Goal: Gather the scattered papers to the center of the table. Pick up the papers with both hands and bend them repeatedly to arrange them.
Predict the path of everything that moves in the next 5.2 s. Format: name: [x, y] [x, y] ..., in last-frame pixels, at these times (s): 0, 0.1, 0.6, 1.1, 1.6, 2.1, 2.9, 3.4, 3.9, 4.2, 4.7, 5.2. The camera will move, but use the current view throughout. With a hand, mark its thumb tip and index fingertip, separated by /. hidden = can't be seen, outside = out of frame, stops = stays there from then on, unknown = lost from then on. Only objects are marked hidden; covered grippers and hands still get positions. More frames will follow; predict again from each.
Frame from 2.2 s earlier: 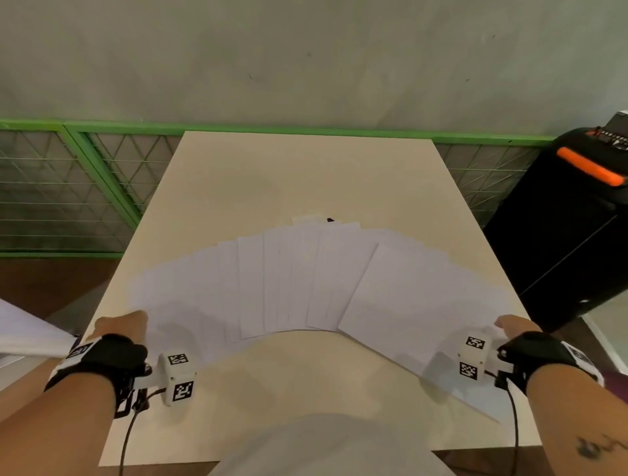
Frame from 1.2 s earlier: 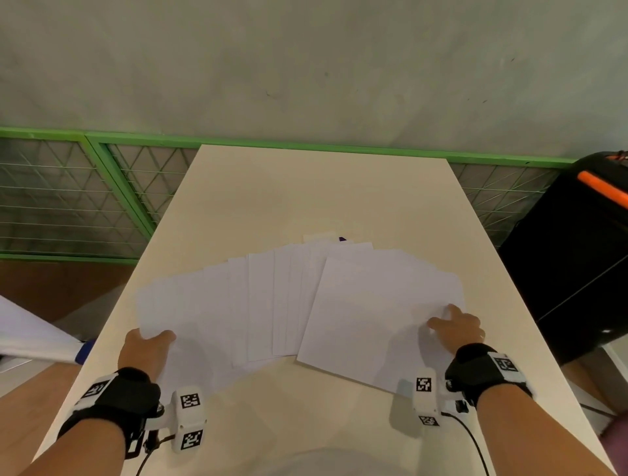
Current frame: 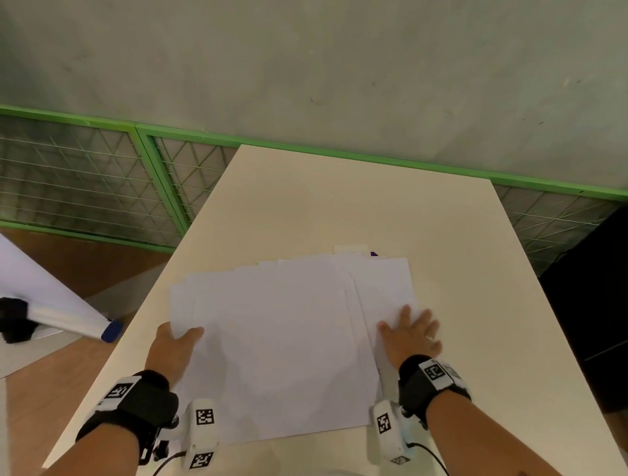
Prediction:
stack of white paper sheets: [289, 340] [291, 340] [291, 344] [287, 346] [272, 348] [264, 348] [272, 353] [273, 357] [285, 352] [290, 339] [318, 300] [336, 284]
left hand: [200, 327]/[181, 324] [202, 327]/[182, 322] [198, 334]/[185, 324] [196, 338]/[186, 327] [197, 337]/[186, 325] [197, 336]/[186, 325] [213, 349]/[196, 345] [163, 356]/[176, 352] [227, 357]/[224, 343] [227, 350]/[229, 340] [247, 314]/[250, 307] [265, 310]/[258, 297]
right hand: [381, 323]/[406, 305] [379, 324]/[405, 307] [303, 338]/[323, 309] [399, 316]/[416, 320] [349, 317]/[355, 322] [337, 315]/[341, 319] [342, 345]/[352, 316] [337, 357]/[350, 319] [349, 349]/[359, 321] [356, 331]/[371, 306] [401, 337]/[385, 308] [407, 318]/[415, 306]

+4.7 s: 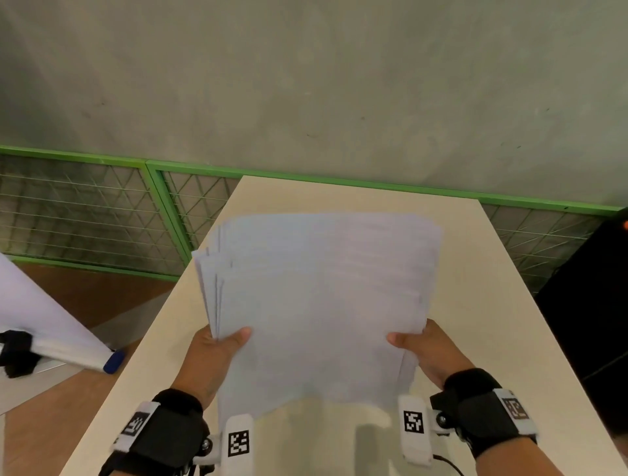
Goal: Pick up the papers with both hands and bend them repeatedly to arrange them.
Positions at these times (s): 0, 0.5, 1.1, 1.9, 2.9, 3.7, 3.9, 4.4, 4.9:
stack of white paper sheets: [316, 314] [332, 298] [327, 324] [345, 324] [354, 322] [358, 299] [360, 315] [361, 317] [366, 292]
left hand: [249, 329]/[253, 323] [267, 325]/[260, 313] [258, 329]/[248, 316] [274, 310]/[263, 285] [288, 295]/[277, 278] [292, 291]/[291, 273] [297, 282]/[284, 271] [278, 265]/[288, 269] [303, 277]/[291, 265]
right hand: [392, 344]/[379, 320] [401, 329]/[407, 317] [401, 332]/[403, 312] [420, 320]/[425, 305] [433, 320]/[434, 304] [424, 311]/[425, 299] [432, 303]/[438, 291] [452, 288]/[442, 290] [440, 293]/[452, 298]

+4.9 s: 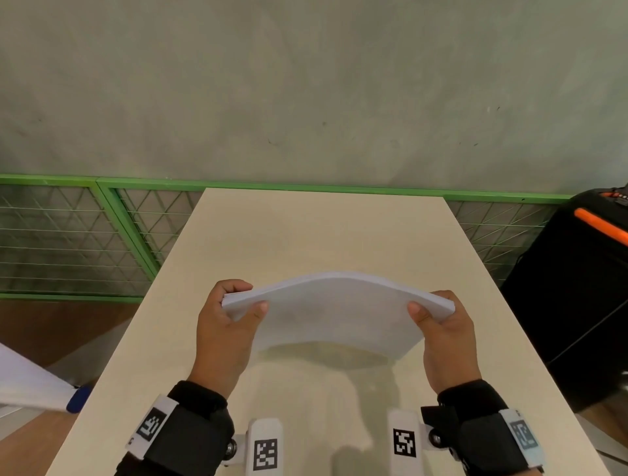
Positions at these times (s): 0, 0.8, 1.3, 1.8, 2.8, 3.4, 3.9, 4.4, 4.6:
stack of white paper sheets: [334, 311] [321, 326] [315, 324] [333, 322] [324, 323] [323, 327] [329, 324] [327, 333] [328, 331]
left hand: [267, 301]/[252, 291] [266, 317]/[258, 298] [268, 319]/[259, 303] [259, 317]/[261, 308] [262, 318]/[261, 305] [261, 324]/[261, 309] [261, 317]/[254, 305] [268, 325]/[262, 305] [265, 326]/[259, 301]
right hand: [409, 304]/[421, 309] [403, 312]/[395, 276] [319, 338]/[321, 277] [255, 337]/[228, 280] [388, 335]/[395, 276] [393, 323]/[435, 274] [397, 325]/[400, 311] [388, 350]/[386, 319] [381, 339]/[389, 323]

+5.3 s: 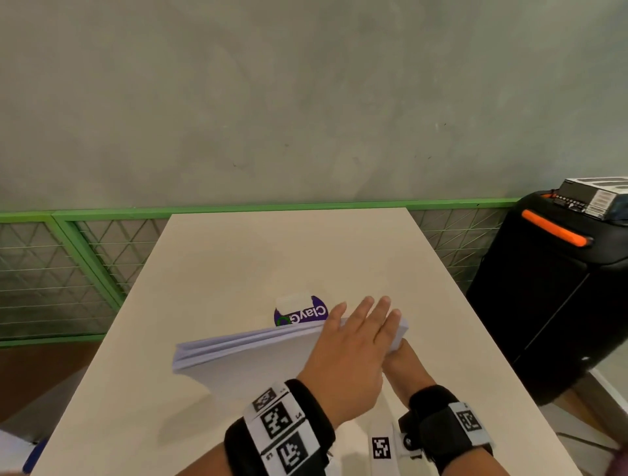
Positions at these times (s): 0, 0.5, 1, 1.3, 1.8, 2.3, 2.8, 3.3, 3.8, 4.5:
stack of white paper sheets: [286, 361] [280, 363] [296, 357] [296, 358] [298, 357] [298, 357] [300, 346] [291, 344] [291, 337] [286, 340]
left hand: [380, 383]/[391, 319] [359, 363]/[358, 304] [308, 381]/[303, 317] [281, 383]/[282, 311] [228, 368]/[250, 316] [226, 354]/[217, 300] [227, 344]/[182, 302] [221, 342]/[215, 323] [231, 343]/[226, 326] [217, 327]/[204, 311]

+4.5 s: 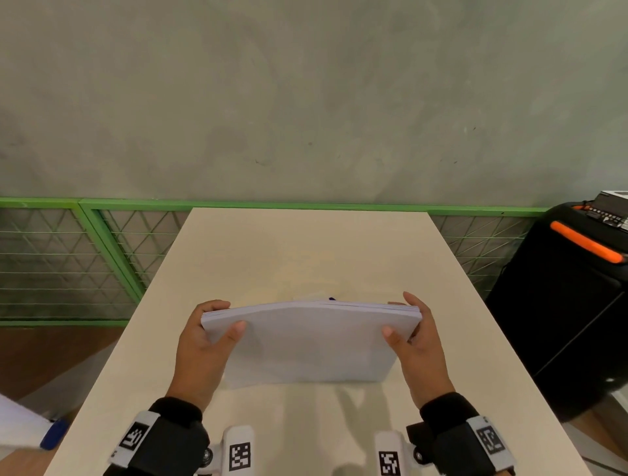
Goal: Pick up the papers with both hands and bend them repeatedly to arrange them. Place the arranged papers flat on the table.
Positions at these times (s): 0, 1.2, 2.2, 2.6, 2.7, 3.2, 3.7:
stack of white paper sheets: [309, 343] [310, 328] stops
left hand: [243, 326]/[230, 309] [241, 372]/[237, 351] [248, 359]/[246, 332] [246, 355]/[237, 346] [257, 356]/[237, 346] [239, 372]/[241, 363] [239, 374]/[240, 361]
right hand: [379, 327]/[402, 295] [383, 370]/[376, 361] [372, 359]/[371, 341] [367, 354]/[369, 353] [364, 360]/[377, 344] [375, 371]/[368, 348] [377, 371]/[370, 362]

